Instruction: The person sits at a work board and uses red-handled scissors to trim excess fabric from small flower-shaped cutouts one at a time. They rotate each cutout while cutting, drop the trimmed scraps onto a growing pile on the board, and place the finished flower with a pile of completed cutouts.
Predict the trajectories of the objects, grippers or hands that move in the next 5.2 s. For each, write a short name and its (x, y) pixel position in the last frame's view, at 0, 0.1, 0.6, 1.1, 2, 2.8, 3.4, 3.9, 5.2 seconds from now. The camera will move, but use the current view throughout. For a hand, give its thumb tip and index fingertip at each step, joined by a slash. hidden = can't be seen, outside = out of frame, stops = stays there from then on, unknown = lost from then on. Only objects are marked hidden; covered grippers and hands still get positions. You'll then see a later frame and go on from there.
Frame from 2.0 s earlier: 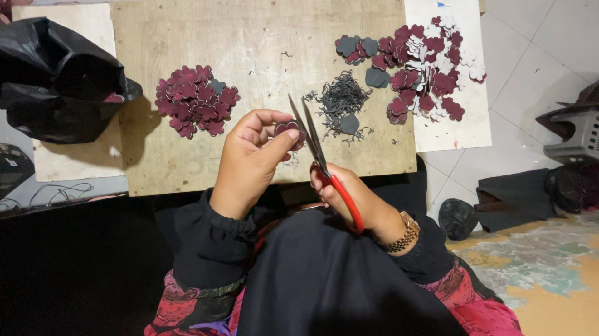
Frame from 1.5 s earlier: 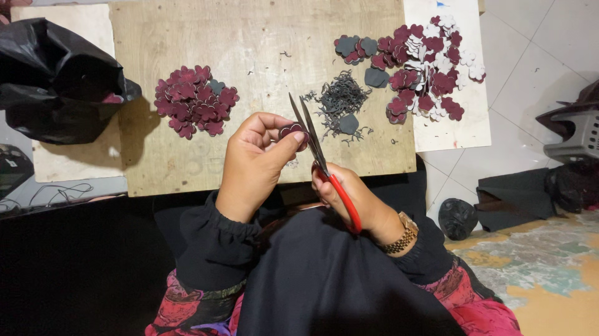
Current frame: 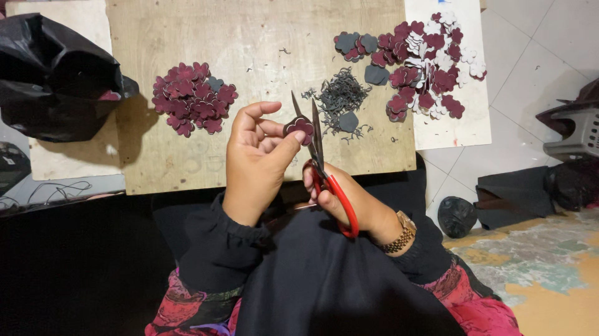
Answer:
maroon fabric flower cutout: (299, 131) (300, 129) (301, 126) (298, 128) (296, 137) (315, 147) (317, 146) (308, 143) (292, 145)
left hand: (299, 136)/(278, 108) (300, 134)/(278, 107) (302, 133)/(278, 110) (297, 135)/(276, 106) (293, 138)/(280, 118) (311, 149)/(309, 147) (310, 146)/(309, 147) (303, 140)/(301, 142) (285, 134)/(285, 135)
right hand: (323, 199)/(307, 185) (325, 198)/(308, 185) (329, 190)/(312, 185) (331, 193)/(319, 190) (323, 198)/(313, 190) (334, 196)/(313, 181) (334, 191)/(317, 180) (332, 190)/(323, 186) (319, 185)/(321, 191)

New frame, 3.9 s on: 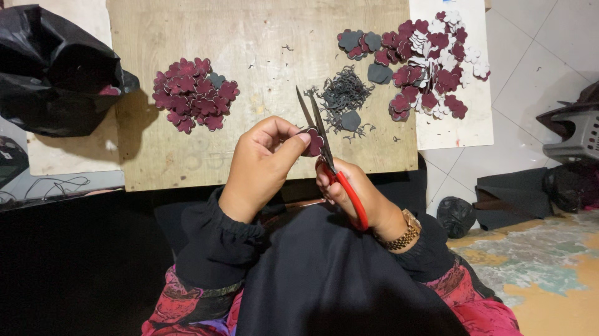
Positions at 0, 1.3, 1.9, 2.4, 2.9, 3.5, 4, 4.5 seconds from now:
maroon fabric flower cutout: (311, 142) (294, 143) (297, 138) (297, 138) (299, 137) (295, 135) (294, 134) (302, 142)
left hand: (305, 138)/(304, 140) (288, 132)/(287, 133) (298, 139)/(296, 130) (297, 138)/(295, 128) (299, 139)/(289, 122) (296, 139)/(289, 128) (293, 137)/(282, 117) (302, 144)/(291, 126)
right hand: (335, 189)/(325, 185) (320, 184)/(323, 190) (330, 195)/(315, 188) (327, 196)/(314, 187) (326, 196)/(317, 187) (327, 193)/(322, 192) (323, 191)/(322, 194) (329, 201)/(312, 190)

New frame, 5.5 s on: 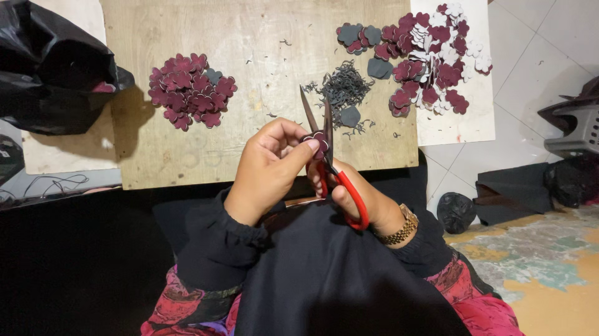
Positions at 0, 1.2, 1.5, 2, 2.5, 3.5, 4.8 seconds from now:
maroon fabric flower cutout: (315, 145) (306, 142) (296, 139) (294, 138) (293, 137) (284, 124) (292, 131)
left hand: (313, 144)/(310, 143) (301, 139)/(298, 141) (294, 135)/(292, 135) (292, 134)/(290, 134) (291, 134)/(290, 132) (285, 127)/(278, 117) (289, 132)/(279, 115)
right hand: (338, 193)/(314, 181) (330, 187)/(324, 185) (328, 184)/(324, 188) (328, 191)/(321, 187) (325, 183)/(323, 188) (323, 188)/(320, 192) (327, 189)/(320, 191)

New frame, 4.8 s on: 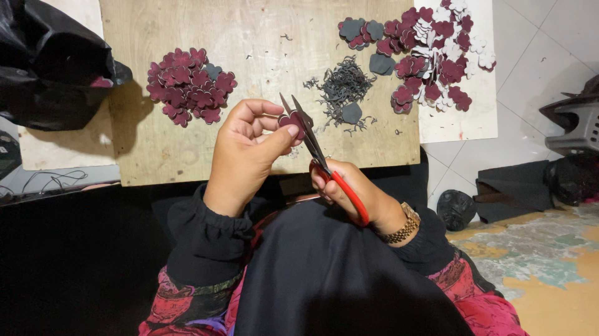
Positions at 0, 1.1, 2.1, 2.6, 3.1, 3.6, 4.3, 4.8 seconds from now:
maroon fabric flower cutout: (293, 127) (315, 139) (319, 137) (311, 133) (302, 134) (293, 128) (291, 129) (287, 120)
left hand: (290, 128)/(280, 111) (311, 140)/(309, 131) (315, 139)/(310, 141) (305, 134)/(300, 136) (295, 131)/(293, 130) (287, 122)/(286, 120) (295, 132)/(286, 122) (291, 125)/(286, 112)
right hand: (328, 186)/(322, 189) (340, 192)/(306, 171) (333, 182)/(317, 175) (331, 181)/(323, 179) (327, 178)/(322, 182) (318, 177)/(321, 185) (324, 183)/(320, 183) (321, 174)/(319, 183)

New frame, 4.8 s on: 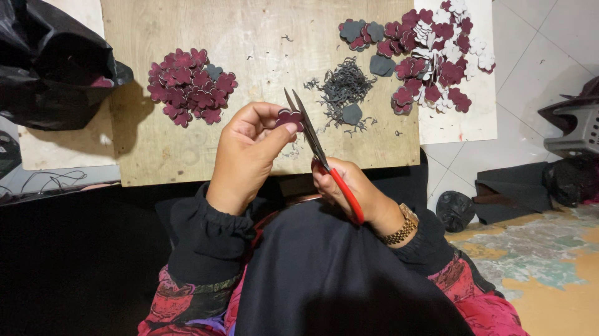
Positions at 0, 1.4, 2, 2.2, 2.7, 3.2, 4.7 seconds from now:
maroon fabric flower cutout: (288, 121) (297, 135) (315, 143) (317, 141) (313, 136) (301, 135) (290, 137)
left hand: (292, 126)/(287, 114) (293, 136)/(286, 123) (314, 146)/(308, 148) (316, 145)/(311, 147) (308, 139)/(310, 131) (299, 130)/(301, 128) (291, 140)/(277, 122)
right hand: (322, 176)/(319, 184) (327, 193)/(314, 186) (338, 186)/(316, 182) (334, 183)/(318, 179) (333, 179)/(321, 179) (326, 178)/(323, 183) (324, 189)/(324, 190)

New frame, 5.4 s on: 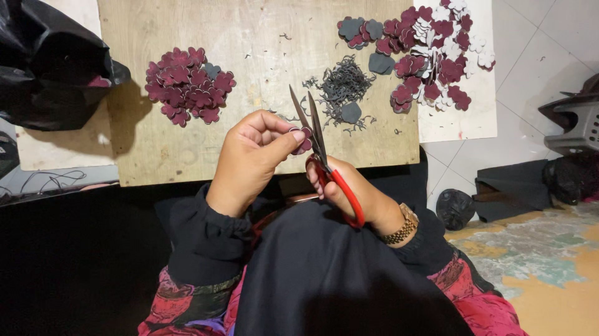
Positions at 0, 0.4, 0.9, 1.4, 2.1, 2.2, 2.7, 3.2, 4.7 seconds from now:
red-handled scissors: (323, 161) (325, 157) (324, 158) (320, 161) (324, 155) (323, 160) (317, 167) (317, 168) (356, 124)
maroon fabric flower cutout: (300, 140) (306, 136) (298, 133) (285, 131) (288, 130) (287, 131) (288, 139) (286, 144) (235, 77)
left hand: (297, 136)/(292, 131) (301, 134)/(294, 130) (295, 131)/(290, 123) (290, 131)/(277, 110) (283, 130)/(275, 106) (283, 132)/(272, 104) (286, 143)/(267, 100) (288, 148)/(267, 101) (207, 76)/(148, 58)
right hand: (331, 190)/(312, 181) (328, 184)/(315, 178) (327, 181)/(319, 181) (319, 183)/(318, 186) (330, 176)/(321, 182) (330, 184)/(317, 184) (326, 197)/(317, 191) (326, 200)/(324, 193) (360, 126)/(336, 140)

